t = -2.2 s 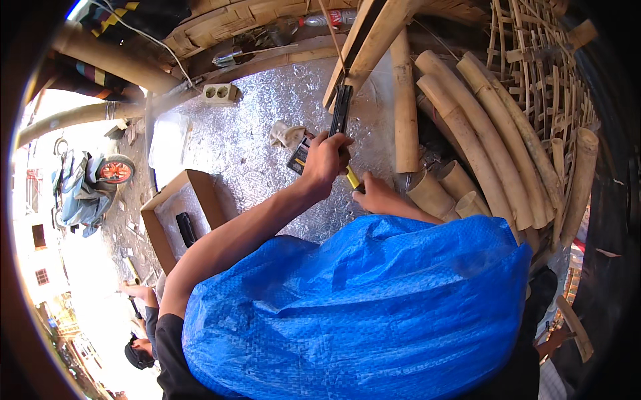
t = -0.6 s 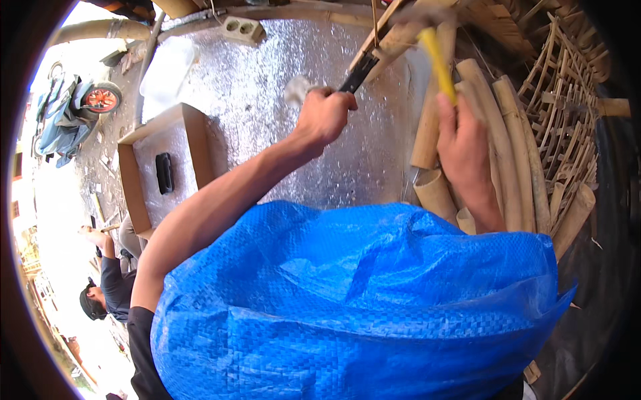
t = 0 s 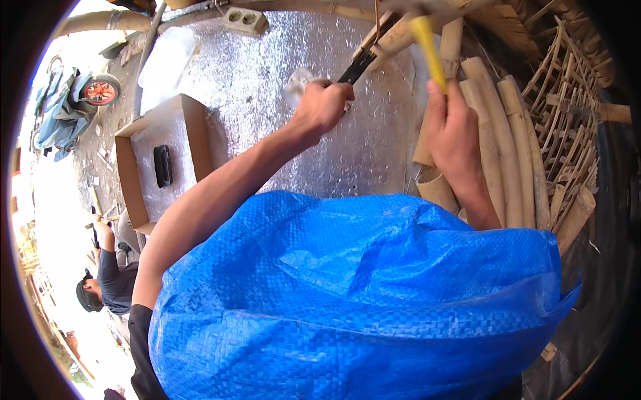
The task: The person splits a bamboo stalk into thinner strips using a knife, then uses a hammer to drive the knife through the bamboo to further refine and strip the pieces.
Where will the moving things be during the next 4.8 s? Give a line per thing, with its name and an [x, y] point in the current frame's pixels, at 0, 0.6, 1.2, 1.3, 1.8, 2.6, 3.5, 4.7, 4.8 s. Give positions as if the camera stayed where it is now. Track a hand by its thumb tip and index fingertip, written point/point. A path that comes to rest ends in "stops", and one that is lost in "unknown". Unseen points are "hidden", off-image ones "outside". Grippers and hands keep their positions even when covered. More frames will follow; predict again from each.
black folding knife: [356, 69] [348, 69] [348, 72] [344, 72] [342, 76] [345, 82] [333, 86] outside outside
yellow-handled claw hammer: [433, 60] [415, 67] [404, 80] [383, 88] [393, 69] [377, 72] [402, 127] [400, 143] [400, 143]
split bamboo stalk: [401, 28] [417, 11] [418, 17] [417, 17] [456, 2] [472, 28] [465, 96] [446, 1] outside
left hand: [352, 95]/[346, 104] [340, 91]/[337, 104] [341, 86]/[337, 103] [340, 85]/[337, 102] [337, 89]/[337, 104] [342, 92]/[335, 106] [326, 93]/[328, 105] outside outside/[313, 7]
right hand: [426, 89]/[433, 97] [402, 94]/[410, 99] [397, 101]/[405, 106] [394, 103]/[403, 107] [403, 94]/[411, 101] [396, 94]/[401, 100] [399, 150]/[406, 157] [421, 34]/[463, 23] [414, 32]/[455, 23]

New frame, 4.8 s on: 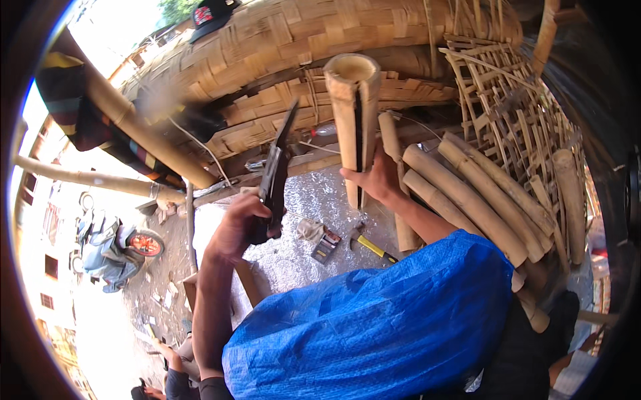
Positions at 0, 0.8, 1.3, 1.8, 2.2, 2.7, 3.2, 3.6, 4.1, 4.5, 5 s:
black folding knife: [273, 175] [277, 160] [288, 126] [289, 97] [287, 96] [291, 94] [288, 90] [301, 83] [235, 215] [287, 83] [278, 89]
yellow-handled claw hammer: [372, 247] [372, 247] [372, 247] [372, 247] [372, 247] [372, 247] [372, 247] [372, 247] [372, 247] [401, 231] [379, 36]
split bamboo stalk: [355, 130] [350, 137] [348, 130] [345, 123] [345, 122] [343, 120] [346, 119] [357, 119] [344, 167] [348, 125] [336, 134]
left hand: [270, 206]/[277, 208] [296, 178]/[278, 204] [300, 138]/[271, 169] [298, 126]/[269, 106] [271, 126]/[261, 98] [289, 122]/[264, 110] [279, 114]/[259, 104] [275, 101]/[270, 98] [273, 102]/[277, 115] [256, 105]/[255, 106] [248, 107]/[248, 107]
right hand: [346, 172]/[368, 145] [348, 178]/[367, 156] [346, 172]/[364, 148] [344, 164]/[366, 140] [344, 164]/[368, 140] [345, 163]/[367, 137] [344, 159]/[367, 137] [344, 161]/[369, 137] [382, 269]/[394, 254] [408, 248]/[415, 252] [433, 43]/[437, 78]

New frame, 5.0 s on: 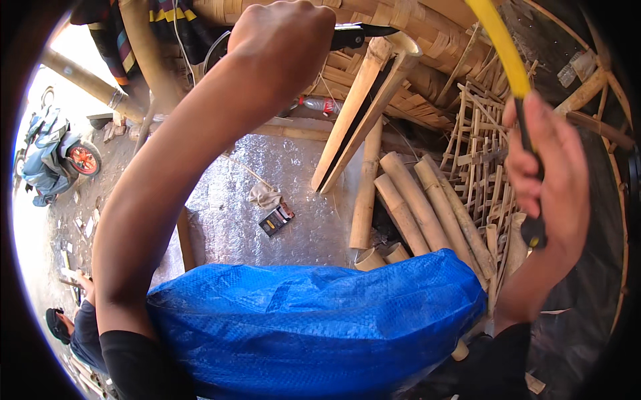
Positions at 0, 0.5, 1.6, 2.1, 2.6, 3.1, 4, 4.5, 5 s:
black folding knife: [343, 37] [373, 44] [344, 37] [348, 46] [331, 34] [358, 45] [330, 34] [316, 29] [314, 29]
yellow-handled claw hammer: [513, 70] [571, 31] [553, 16] [425, 69] [493, 52] [487, 33] [352, 232] [309, 231] [309, 231]
split bamboo stalk: [361, 110] [368, 114] [366, 99] [362, 111] [355, 97] [363, 101] [365, 103] [366, 104] [375, 116]
whole bamboo pole section: [405, 218] [405, 218] [405, 218] [405, 218] [405, 218] [405, 218] [405, 218] [405, 218] [446, 236]
left hand: [299, 36]/[298, 36] [322, 45]/[320, 49] [296, 43]/[300, 39] [307, 50]/[309, 50] [292, 41]/[293, 40] [313, 49]/[316, 46] unknown
right hand: [530, 98]/[507, 119] [545, 57]/[523, 76] [514, 44]/[500, 73] [460, 75]/[457, 97] [486, 86]/[479, 118] [502, 74]/[497, 111] [358, 249]/[364, 252] [404, 246]/[426, 233] [422, 273]/[436, 263]

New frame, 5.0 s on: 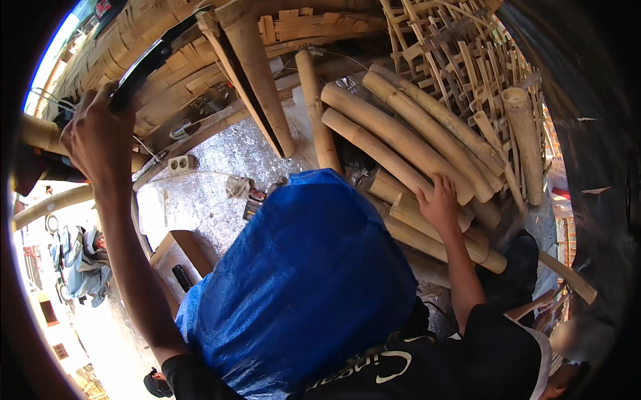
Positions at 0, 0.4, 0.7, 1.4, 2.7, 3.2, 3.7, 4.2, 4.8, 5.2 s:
black folding knife: [140, 72] [130, 70] [129, 92] [165, 62] [161, 65] [148, 69] [157, 51] [170, 49] [169, 57] [173, 57]
split bamboo stalk: [250, 80] [242, 78] [240, 94] [236, 101] [237, 108] [230, 105] [232, 101] [242, 93] [240, 100] [246, 132]
whole bamboo pole section: [391, 160] [414, 175] [378, 180] hidden [106, 187] [92, 184] [89, 202] [90, 89] hidden [149, 85]
left hand: [121, 98]/[106, 82] [124, 101]/[102, 94] [119, 119]/[105, 110] [138, 106]/[127, 96] [156, 93]/[141, 87] [154, 73]/[109, 90] [157, 59]/[152, 65] [167, 59]/[159, 64] [164, 69]/[154, 75] [165, 71]/[159, 70]
right hand: [416, 192]/[429, 175] [431, 216]/[451, 193] [438, 212]/[452, 194] [556, 273]/[567, 168] [274, 144]/[336, 94] [279, 142]/[330, 89] [290, 134]/[350, 101] [205, 129]/[287, 72] unknown

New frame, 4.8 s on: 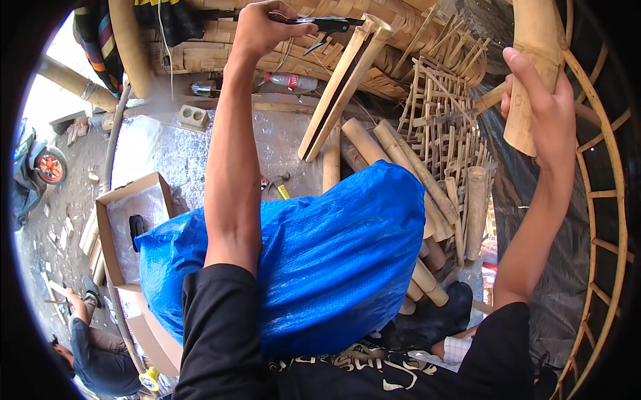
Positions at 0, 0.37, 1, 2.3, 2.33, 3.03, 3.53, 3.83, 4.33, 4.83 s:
black folding knife: [320, 23] [318, 25] [322, 32] [271, 22] [268, 21] [289, 27] [308, 33] [304, 33] [303, 40] [321, 45]
split bamboo stalk: [343, 88] [326, 112] [329, 110] [328, 79] [325, 78] [338, 84] [353, 91] [345, 94] [345, 91] [338, 93]
whole bamboo pole section: [538, 40] [356, 38] [368, 26] [469, 62] [486, 54] [418, 51] [472, 68] [391, 62] [415, 70] [447, 56]
left hand: [313, 27]/[292, 22] [309, 28]/[293, 23] [309, 54]/[300, 55] [228, 41]/[221, 43] [226, 42]/[221, 45] [253, 45]/[240, 46] [264, 46]/[252, 46] [263, 41]/[250, 45] [262, 51]/[249, 55] [276, 60]/[272, 59]
right hand: [500, 56]/[505, 66] [337, 74]/[341, 73] [342, 50]/[337, 53] [447, 62]/[453, 68] [460, 48]/[464, 55] [422, 84]/[435, 74] [447, 63]/[453, 54] [407, 105]/[417, 104] [400, 81]/[412, 80] [403, 81]/[418, 74]

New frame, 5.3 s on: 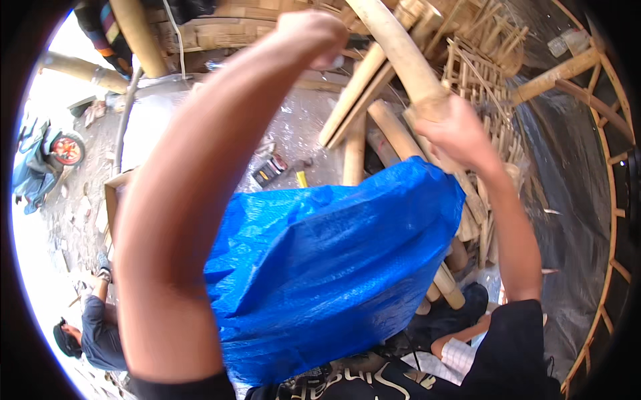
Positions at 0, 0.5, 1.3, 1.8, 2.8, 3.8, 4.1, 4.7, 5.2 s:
black folding knife: [328, 29] [327, 48] [316, 74] [260, 158] [255, 76] outside outside outside outside
split bamboo stalk: [367, 78] [351, 76] [345, 92] [367, 99] [378, 96] [356, 55] [357, 58] [337, 48] [334, 49]
whole bamboo pole section: [406, 60] [438, 52] [454, 53] [409, 107] [310, 168] stops
left hand: [310, 53]/[298, 50] [288, 64]/[281, 60] [281, 101]/[279, 92] [244, 173]/[239, 166] [253, 100]/[238, 104] [298, 32]/[272, 33] [314, 23]/[285, 23] [265, 14]/[243, 14] [240, 10]/[224, 10]
right hand: [409, 114]/[422, 109] [427, 78]/[435, 87] [418, 87]/[424, 94] [397, 167]/[401, 164] [391, 96]/[407, 109] [345, 70]/[352, 48] [351, 66]/[356, 50] [321, 57]/[350, 33] [316, 65]/[344, 38]

